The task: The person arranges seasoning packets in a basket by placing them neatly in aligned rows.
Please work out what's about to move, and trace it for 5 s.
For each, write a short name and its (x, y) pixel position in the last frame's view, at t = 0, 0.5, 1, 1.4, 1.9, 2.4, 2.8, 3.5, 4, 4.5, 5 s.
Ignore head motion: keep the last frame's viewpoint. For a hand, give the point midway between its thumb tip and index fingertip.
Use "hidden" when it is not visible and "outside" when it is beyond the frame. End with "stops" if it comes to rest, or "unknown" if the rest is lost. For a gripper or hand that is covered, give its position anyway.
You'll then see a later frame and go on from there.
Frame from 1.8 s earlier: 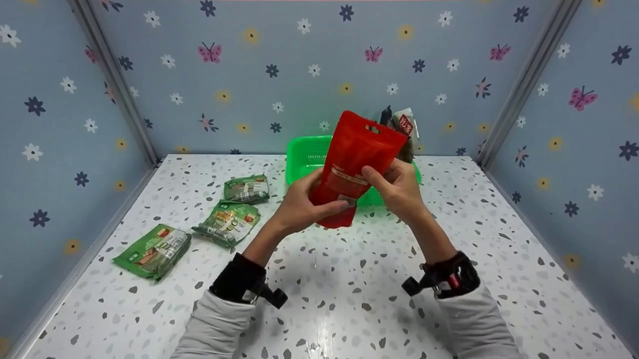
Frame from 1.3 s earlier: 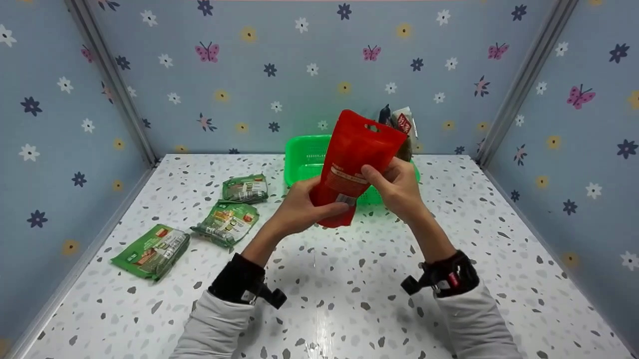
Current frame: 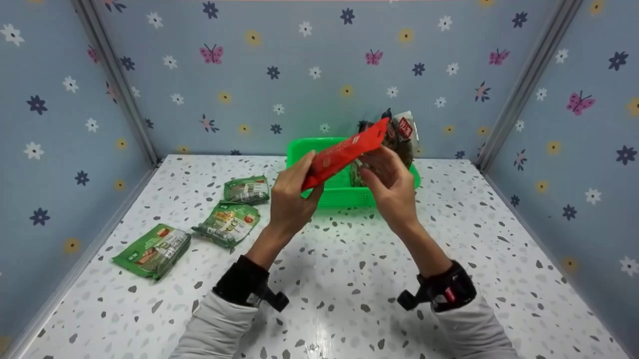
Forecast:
red seasoning pouch: (344, 156) (348, 159) (357, 166) (358, 165) (371, 156) (391, 144) (391, 144) (381, 145) (349, 139) (340, 147) (341, 150)
left hand: (312, 162) (310, 160) (320, 168) (321, 168) (325, 173) (317, 178) (312, 184) (306, 188) stops
right hand: (358, 153) (351, 162) (363, 155) (364, 154) (383, 145) (405, 136) (404, 136) (388, 139) (344, 138) (331, 146) (333, 153)

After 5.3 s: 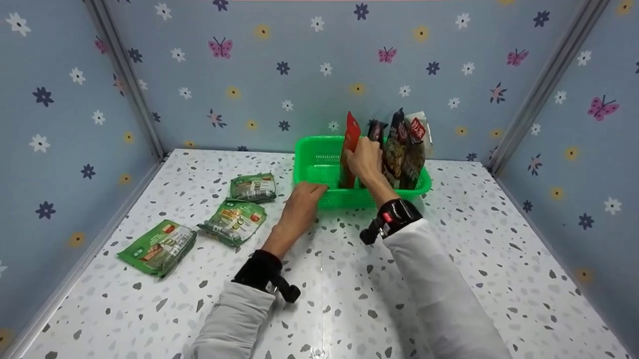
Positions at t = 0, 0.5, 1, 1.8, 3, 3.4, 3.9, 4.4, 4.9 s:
left hand: (314, 188) (315, 187) (315, 187) (314, 187) (315, 187) (314, 187) (315, 187) (314, 181) (266, 163)
right hand: (342, 146) (343, 142) (347, 142) (347, 143) (334, 163) (339, 184) (347, 186) stops

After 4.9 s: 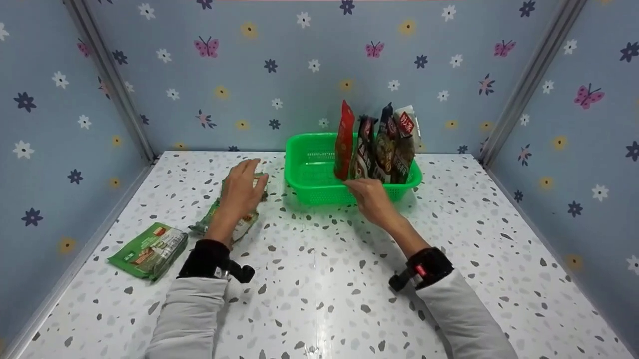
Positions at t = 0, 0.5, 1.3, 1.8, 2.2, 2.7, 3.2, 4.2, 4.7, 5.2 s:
green and orange seasoning packet: (258, 186) (258, 186) (250, 186) (250, 185) (249, 172) (251, 161) (280, 143) (354, 168) stops
left hand: (256, 163) (231, 165) (231, 182) (225, 174) (231, 171) (235, 160) (261, 145) (328, 164) (337, 172) (337, 172)
right hand: (339, 182) (338, 181) (338, 181) (338, 181) (339, 181) (339, 181) (338, 179) (352, 161) (356, 161) (357, 156)

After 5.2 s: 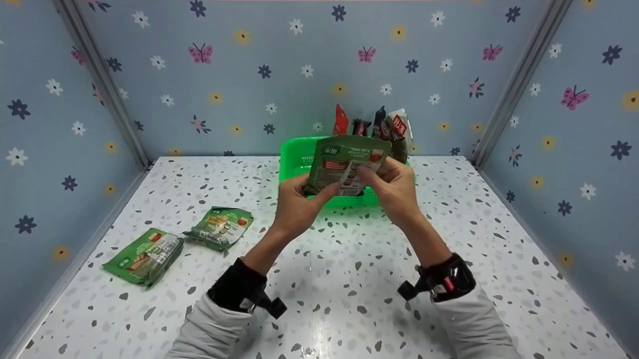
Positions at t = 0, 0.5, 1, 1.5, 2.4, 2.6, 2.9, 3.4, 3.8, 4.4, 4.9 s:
green and orange seasoning packet: (346, 166) (328, 150) (331, 159) (347, 169) (357, 161) (369, 157) (381, 151) (382, 151) (382, 150) (378, 149) (352, 150)
left hand: (330, 175) (311, 162) (317, 168) (330, 178) (340, 182) (337, 183) (315, 175) (304, 183) (299, 188) (300, 191) (301, 196)
right hand: (350, 158) (347, 157) (335, 166) (343, 165) (358, 161) (371, 154) (384, 147) (386, 146) (385, 146) (378, 146) (350, 143)

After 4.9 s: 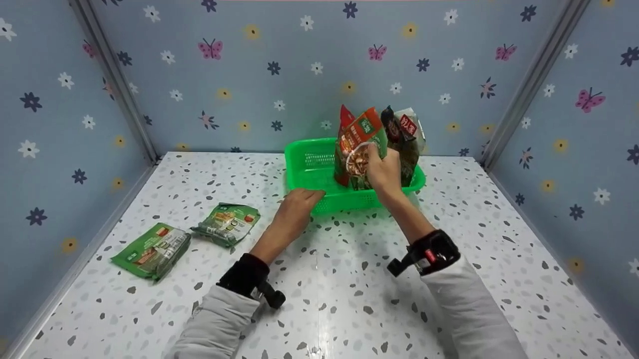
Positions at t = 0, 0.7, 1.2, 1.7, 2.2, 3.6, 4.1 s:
green and orange seasoning packet: (361, 149) (335, 162) (333, 168) (335, 168) (334, 171) (329, 175) (329, 175)
right hand: (359, 142) (335, 160) (332, 167) (336, 172) (333, 177) (321, 176) (323, 175)

